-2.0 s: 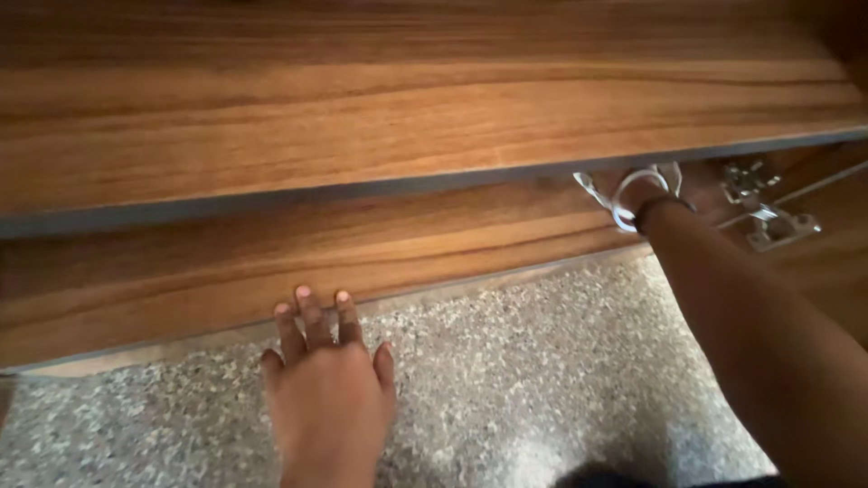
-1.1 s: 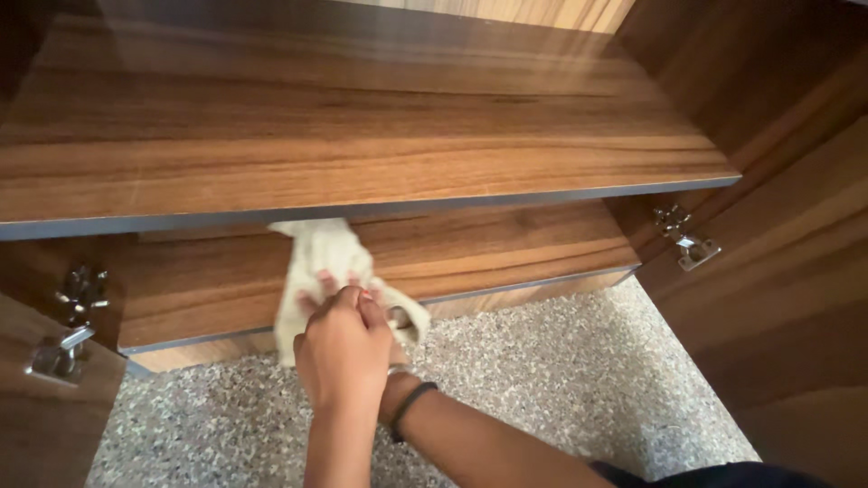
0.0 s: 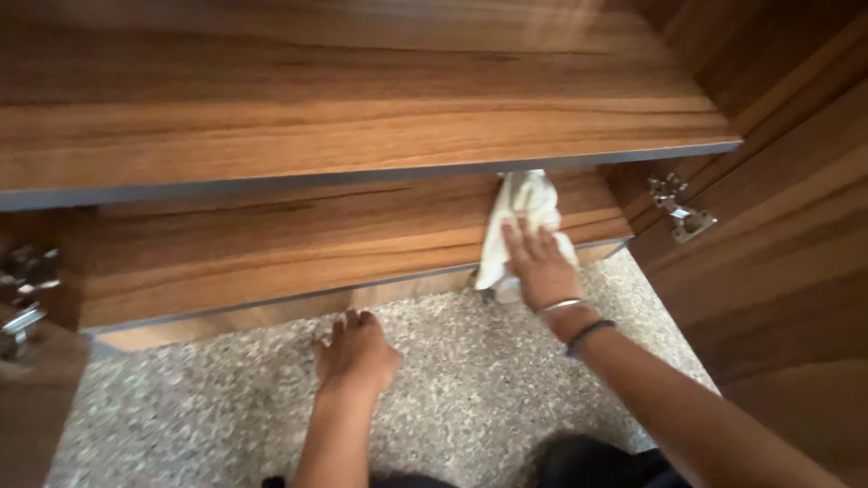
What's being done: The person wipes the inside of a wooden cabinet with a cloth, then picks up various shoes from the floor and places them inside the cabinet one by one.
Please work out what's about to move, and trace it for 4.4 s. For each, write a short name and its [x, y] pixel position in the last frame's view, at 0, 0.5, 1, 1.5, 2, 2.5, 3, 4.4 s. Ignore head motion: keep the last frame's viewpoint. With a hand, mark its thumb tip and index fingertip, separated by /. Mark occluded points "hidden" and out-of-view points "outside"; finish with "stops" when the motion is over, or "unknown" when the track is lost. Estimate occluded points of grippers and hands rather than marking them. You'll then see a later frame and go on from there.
cream cleaning cloth: [523, 228] [384, 249] [667, 276] [828, 349] [754, 403] [589, 486] [531, 432] [759, 415]
left hand: [384, 340]/[365, 311] [390, 342]/[380, 326] [456, 390]/[457, 375] [715, 387]/[706, 326] [756, 310]/[727, 304] [626, 328]/[603, 344] [492, 432]/[493, 403] [539, 382]/[528, 381]
right hand: [507, 263]/[503, 221] [419, 309]/[378, 253] [691, 277]/[680, 248] [823, 308]/[793, 296] [819, 295]/[789, 283] [726, 317]/[702, 308] [549, 427]/[530, 384] [774, 321]/[781, 307]

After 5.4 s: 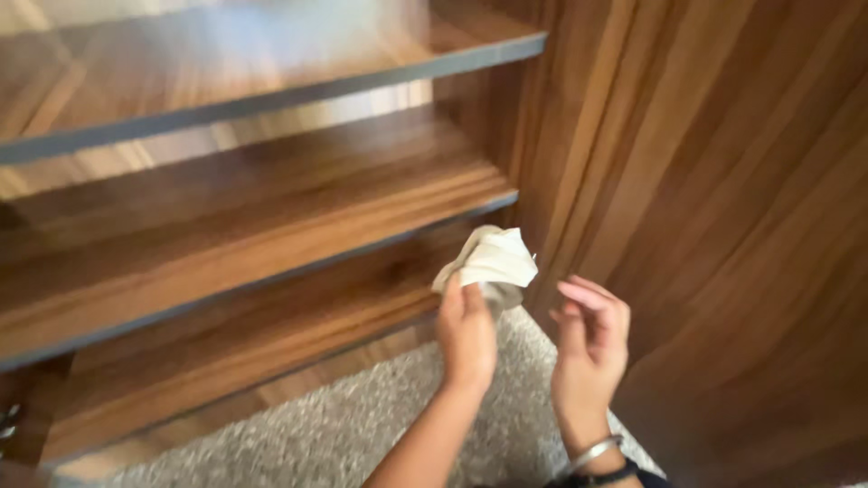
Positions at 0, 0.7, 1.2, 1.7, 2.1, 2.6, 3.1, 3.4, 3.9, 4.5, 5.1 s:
cream cleaning cloth: [488, 264] [530, 224] [538, 250] [544, 242] [534, 266] [537, 214] [518, 234] [545, 240] [564, 264] [513, 179] [288, 255]
left hand: [470, 277]/[478, 263] [536, 254]/[531, 226] [510, 253]/[518, 242] [528, 256]/[537, 256] [559, 275]/[539, 280] [546, 223]/[551, 224] [522, 236]/[518, 235] [538, 253]/[535, 247] [569, 286]/[580, 286] [508, 239]/[518, 210] [294, 310]/[285, 296]
right hand: [565, 301]/[559, 288] [570, 279]/[559, 271] [596, 270]/[585, 264] [575, 272]/[570, 239] [524, 294]/[555, 238] [607, 285]/[604, 255] [595, 274]/[590, 254] [593, 267]/[588, 251] [598, 266]/[590, 255] [584, 290]/[577, 277] [525, 320]/[514, 311]

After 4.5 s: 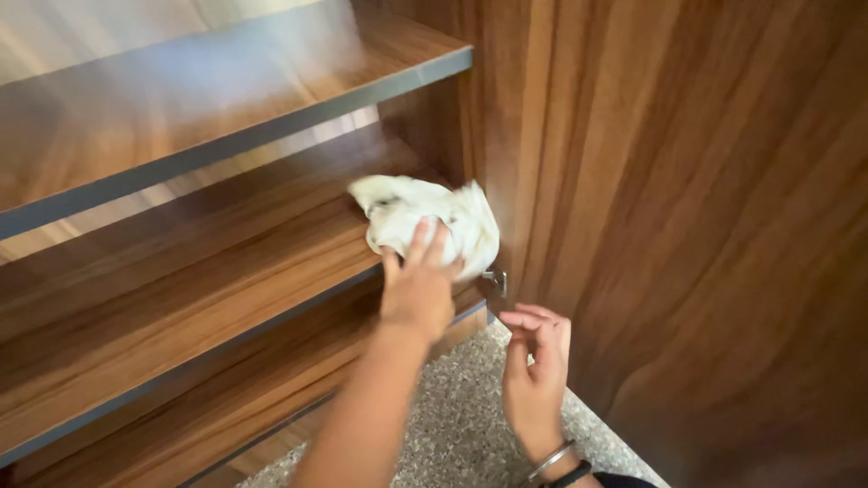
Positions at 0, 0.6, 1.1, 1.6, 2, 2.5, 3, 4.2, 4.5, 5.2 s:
cream cleaning cloth: [431, 224] [193, 337] outside outside outside outside hidden hidden hidden hidden
left hand: [444, 278]/[454, 245] [220, 385]/[212, 369] outside/[328, 453] outside outside outside outside unknown
right hand: [520, 332]/[510, 319] [467, 365]/[454, 357] [399, 461]/[409, 410] [499, 478]/[510, 429] outside unknown

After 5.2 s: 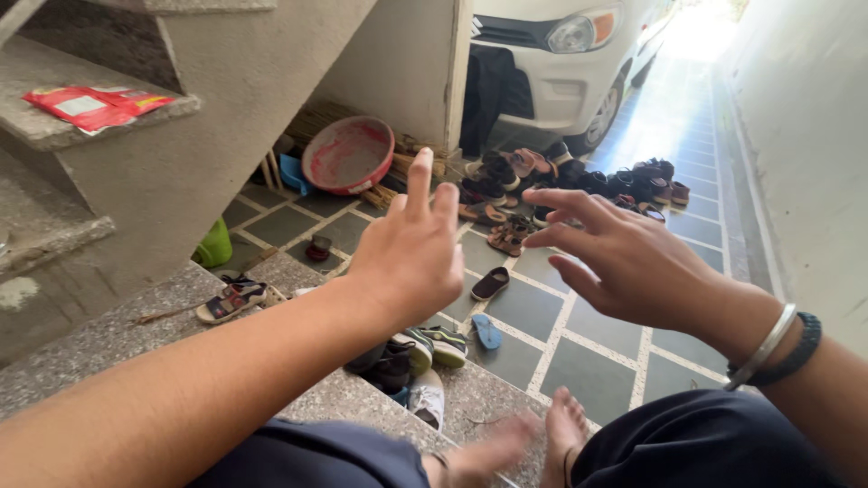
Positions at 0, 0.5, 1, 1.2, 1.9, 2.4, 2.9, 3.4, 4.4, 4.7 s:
black lace-up sneaker: [370, 314] [370, 314] [370, 314] [370, 314] [344, 325] [334, 335] [335, 348] [314, 379] [264, 387] [255, 402]
black lace-up sneaker: hidden hidden [380, 395] [380, 395] [380, 395] [380, 395] [379, 387] [379, 379] [287, 356] [288, 382]
left hand: [445, 247]/[438, 188] [380, 317]/[367, 266] [328, 366]/[327, 347] [318, 368]/[319, 352] [322, 371]/[322, 366] [356, 364]/[331, 357] [362, 368]/[343, 355] [330, 372]/[319, 392] [231, 379]/[257, 377] [268, 386]/[237, 404]
right hand: [551, 266]/[534, 246] [472, 320]/[453, 300] [432, 344]/[419, 342] [411, 346]/[402, 337] [385, 340]/[396, 329] [367, 362]/[378, 355] [366, 342]/[354, 309] [402, 396]/[401, 372] [289, 413]/[275, 398] [311, 403]/[295, 386]

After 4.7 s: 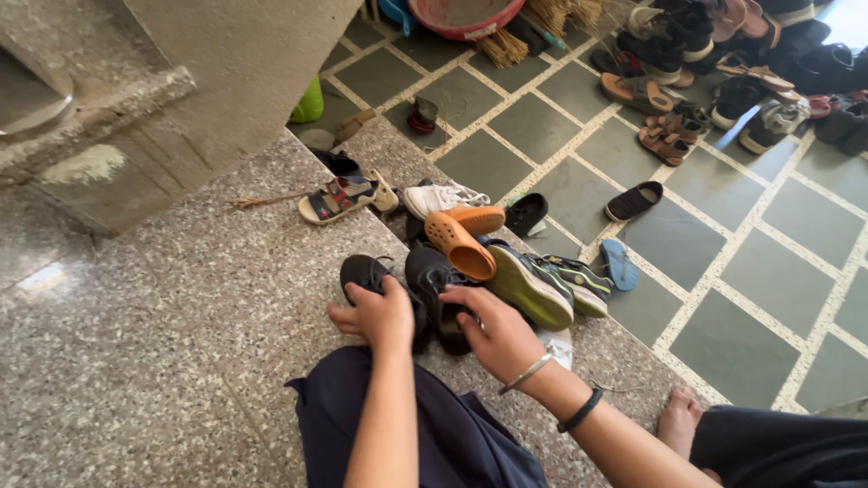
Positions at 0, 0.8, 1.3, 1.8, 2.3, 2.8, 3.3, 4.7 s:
black lace-up sneaker: [377, 291] [371, 283] [385, 303] [399, 316] [404, 323] [402, 328] [375, 315] [354, 322]
black lace-up sneaker: [439, 291] [431, 271] [426, 276] [438, 292] [448, 310] [442, 315] [418, 305] [397, 306]
left hand: [388, 274]/[348, 282] [398, 277]/[342, 265] [409, 301]/[365, 286] [422, 308]/[380, 291] [430, 315]/[386, 299] [415, 308]/[380, 286] outside [352, 352]/[321, 340]
right hand: [459, 320]/[442, 295] [456, 320]/[431, 258] [454, 315]/[417, 270] [455, 334]/[433, 277] [477, 338]/[442, 288] [476, 362]/[444, 316] [455, 347]/[421, 310] [424, 327]/[406, 272]

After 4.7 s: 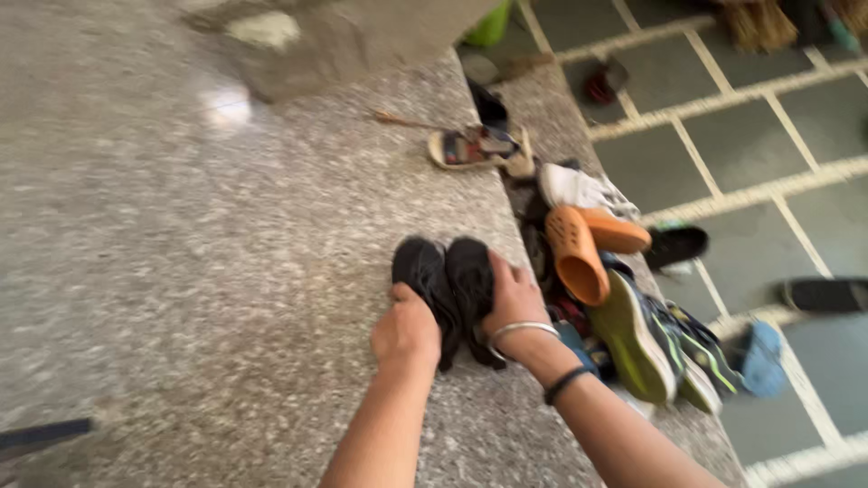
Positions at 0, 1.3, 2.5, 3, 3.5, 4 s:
black lace-up sneaker: [425, 291] outside outside outside hidden hidden
black lace-up sneaker: [473, 291] outside outside outside hidden hidden
left hand: [413, 321]/[387, 297] outside outside outside unknown
right hand: [494, 323]/[495, 259] outside outside outside unknown

